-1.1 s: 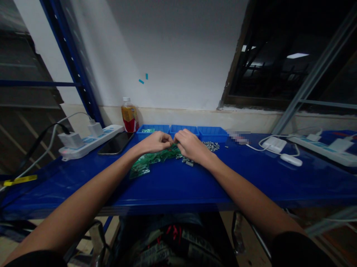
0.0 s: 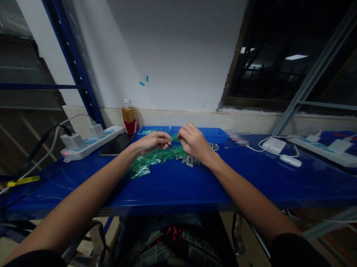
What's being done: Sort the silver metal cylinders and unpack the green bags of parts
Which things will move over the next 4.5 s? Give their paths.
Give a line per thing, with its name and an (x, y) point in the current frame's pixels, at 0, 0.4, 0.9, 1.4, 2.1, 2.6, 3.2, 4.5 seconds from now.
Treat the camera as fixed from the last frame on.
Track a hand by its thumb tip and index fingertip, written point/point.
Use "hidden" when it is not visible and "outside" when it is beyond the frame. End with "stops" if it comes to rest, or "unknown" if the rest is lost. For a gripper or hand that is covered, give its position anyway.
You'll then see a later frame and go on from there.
small green plastic bag: (174, 138) (170, 137) (180, 135) (181, 132) (175, 138) (178, 136) (173, 137) (181, 133)
left hand: (169, 142)/(171, 140) (168, 135)/(171, 132) (175, 136)/(176, 130) (171, 141)/(173, 138) (173, 132)/(175, 139) (180, 143)/(182, 135) (172, 135)/(172, 134) (177, 140)/(178, 139)
right hand: (182, 137)/(179, 142) (178, 142)/(175, 146) (181, 132)/(186, 128) (183, 135)/(182, 128) (181, 140)/(178, 140) (182, 126)/(179, 136) (171, 147)/(170, 139) (183, 124)/(177, 134)

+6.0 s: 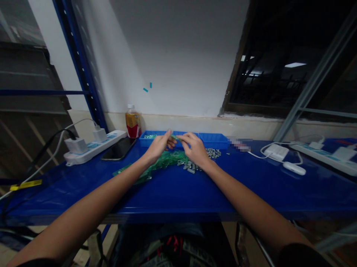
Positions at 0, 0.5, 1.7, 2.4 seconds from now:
small green plastic bag: (175, 138) (160, 126) hidden hidden
left hand: (172, 131)/(176, 144) (158, 125)/(155, 134) (175, 155)/(176, 145) (173, 146)/(167, 147)
right hand: (182, 142)/(175, 139) (182, 141)/(180, 135) (182, 152)/(184, 149) (178, 156)/(179, 150)

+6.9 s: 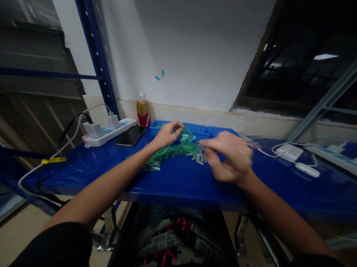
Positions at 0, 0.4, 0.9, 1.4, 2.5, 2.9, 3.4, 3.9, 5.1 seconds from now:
small green plastic bag: (187, 136) (192, 131) (188, 137) (191, 136) (187, 133) (191, 135) (189, 130) (196, 134) (188, 138)
left hand: (182, 129)/(183, 130) (184, 136)/(188, 137) (187, 134)/(186, 141) (188, 138)/(193, 135) (187, 133)/(188, 131) (192, 136)/(192, 141) (189, 134)/(186, 135) (195, 136)/(195, 140) (187, 129)/(185, 143)
right hand: (197, 144)/(193, 143) (198, 123)/(193, 134) (193, 141)/(187, 136) (194, 133)/(191, 142) (191, 140)/(188, 133) (194, 136)/(189, 135) (192, 136)/(189, 134) (199, 132)/(195, 137) (194, 141)/(188, 139)

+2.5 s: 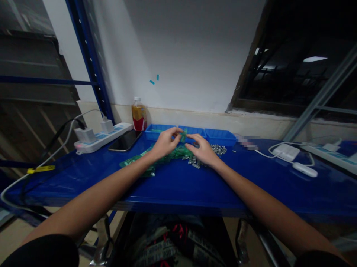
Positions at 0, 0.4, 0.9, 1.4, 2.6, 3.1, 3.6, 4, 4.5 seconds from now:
small green plastic bag: (183, 136) (186, 138) (185, 133) (192, 138) (184, 142) hidden hidden hidden hidden
left hand: (182, 137)/(184, 135) (187, 139)/(188, 145) (184, 138)/(182, 139) (190, 140)/(191, 144) (182, 132)/(181, 146) (164, 124)/(166, 130) (171, 138)/(168, 144) (172, 140)/(170, 145) (174, 144)/(170, 149)
right hand: (187, 143)/(184, 137) (190, 140)/(185, 138) (188, 139)/(185, 137) (195, 135)/(191, 141) (190, 145)/(185, 142) (186, 146)/(184, 139) (190, 146)/(189, 143) (185, 153)/(186, 145) (180, 155)/(185, 138)

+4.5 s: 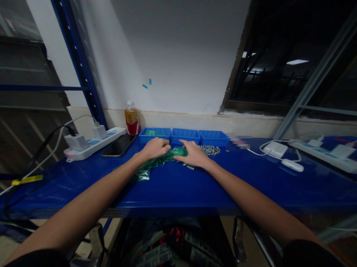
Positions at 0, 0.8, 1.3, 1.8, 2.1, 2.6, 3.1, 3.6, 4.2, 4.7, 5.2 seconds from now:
small green plastic bag: hidden (178, 150) (175, 142) (176, 139) (176, 136) (178, 146) (180, 142) (180, 143) (185, 137) stops
left hand: (168, 147)/(165, 152) (176, 147)/(172, 151) (174, 139)/(174, 136) (174, 137)/(173, 135) (173, 134)/(171, 132) (170, 157)/(170, 151) (170, 163)/(168, 152) (170, 162)/(167, 153) (178, 145)/(173, 137) (180, 151)/(177, 142) (180, 147)/(175, 135)
right hand: (175, 158)/(179, 141) (176, 156)/(176, 138) (178, 152)/(177, 135) (180, 148)/(182, 138) (179, 149)/(181, 148) (180, 148)/(182, 148) (183, 145)/(185, 146) (183, 146)/(184, 147) (187, 138)/(188, 139) stops

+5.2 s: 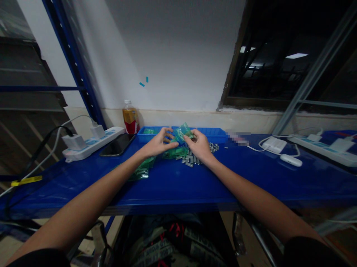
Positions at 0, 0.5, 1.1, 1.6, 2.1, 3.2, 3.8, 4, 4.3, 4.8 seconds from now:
small green plastic bag: (182, 133) (180, 139) (176, 141) (185, 136) (175, 144) (174, 134) (180, 140) (179, 141) (178, 142) (175, 144)
left hand: (178, 145)/(174, 133) (175, 147)/(175, 148) (175, 138)/(176, 140) (177, 146)/(185, 140) (172, 135)/(172, 146) (174, 136)/(172, 142) (170, 146)/(179, 140) (177, 145)/(178, 143) (178, 141)/(177, 148) (171, 135)/(177, 144)
right hand: (184, 136)/(186, 138) (185, 141)/(182, 139) (186, 142)/(179, 139) (184, 136)/(185, 142) (185, 143)/(175, 140) (183, 141)/(176, 134) (183, 137)/(181, 141) (183, 139)/(179, 141) (182, 140)/(178, 141) (182, 142)/(176, 138)

